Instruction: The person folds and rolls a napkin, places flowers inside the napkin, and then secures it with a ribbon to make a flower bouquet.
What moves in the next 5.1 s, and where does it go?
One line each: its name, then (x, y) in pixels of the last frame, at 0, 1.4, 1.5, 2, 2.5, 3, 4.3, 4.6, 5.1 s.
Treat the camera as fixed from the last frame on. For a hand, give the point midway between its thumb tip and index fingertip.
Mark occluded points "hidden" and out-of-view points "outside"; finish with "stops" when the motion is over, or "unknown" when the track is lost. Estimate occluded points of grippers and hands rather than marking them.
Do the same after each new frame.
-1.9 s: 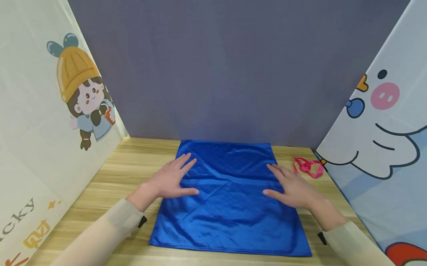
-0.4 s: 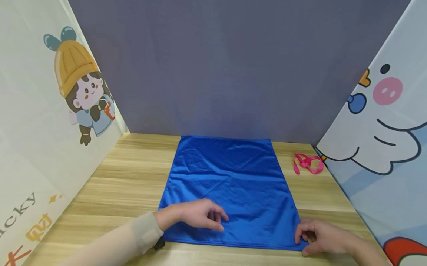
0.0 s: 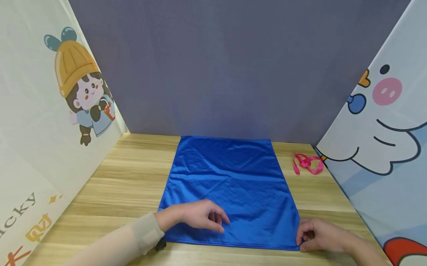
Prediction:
blue satin napkin: (228, 185) (226, 184) (226, 184) (225, 184) (225, 183) (224, 183) (213, 178) (211, 177) (206, 173)
left hand: (227, 231) (237, 232) (236, 230) (236, 226) (233, 222) (232, 216) (207, 197) (200, 192) (187, 181)
right hand: (303, 248) (288, 194) (287, 193) (286, 192) (284, 182) (281, 174) (252, 139) (244, 133) (225, 122)

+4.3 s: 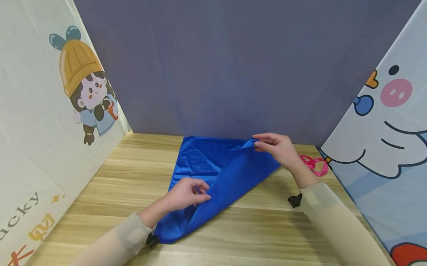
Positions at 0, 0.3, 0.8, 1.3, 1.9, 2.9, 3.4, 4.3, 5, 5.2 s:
blue satin napkin: (217, 180) (214, 178) (209, 173) (203, 169) stops
left hand: (211, 198) (203, 193) (190, 182) (180, 174) (173, 177) (173, 176) (175, 181) (175, 183) (175, 206) (173, 209)
right hand: (257, 141) (248, 134) (229, 122) (211, 117) (205, 126) (210, 161) (212, 160) (223, 163) (226, 166) (227, 166)

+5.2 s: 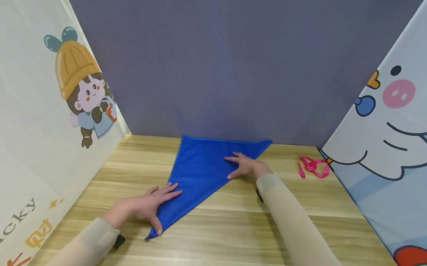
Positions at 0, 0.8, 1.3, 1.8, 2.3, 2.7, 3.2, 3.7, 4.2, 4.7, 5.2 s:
left hand: (173, 213) (196, 187) (199, 193) (200, 192) unknown

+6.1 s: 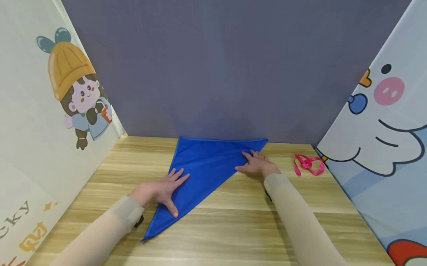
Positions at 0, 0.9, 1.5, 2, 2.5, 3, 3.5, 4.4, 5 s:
blue satin napkin: (199, 172) (207, 173) stops
left hand: (185, 195) (194, 196) (196, 194) (194, 187) (187, 185) (176, 206) (173, 211) (171, 203) (169, 211)

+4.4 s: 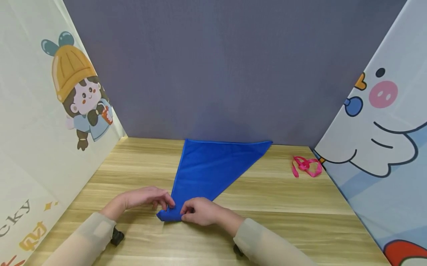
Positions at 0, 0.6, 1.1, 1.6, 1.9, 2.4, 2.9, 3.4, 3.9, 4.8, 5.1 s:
left hand: (170, 203) (168, 211) (173, 204) (171, 208) (173, 210) (174, 211) (170, 219) (171, 212) (173, 208) (174, 209) (172, 211)

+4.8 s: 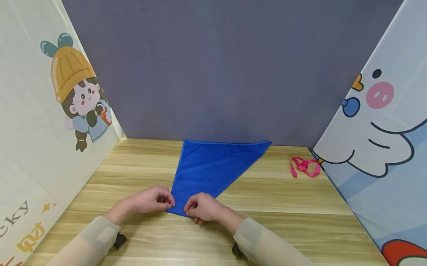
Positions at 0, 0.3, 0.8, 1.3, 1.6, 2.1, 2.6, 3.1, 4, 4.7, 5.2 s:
left hand: (173, 210) (171, 212) (173, 206) (173, 203) (173, 202) (176, 201) (176, 202) (178, 197) (182, 195) (181, 196) (183, 192)
right hand: (187, 217) (186, 220) (188, 216) (190, 210) (190, 212) (191, 214) (191, 216) (192, 211) (194, 211) (194, 212) (197, 206)

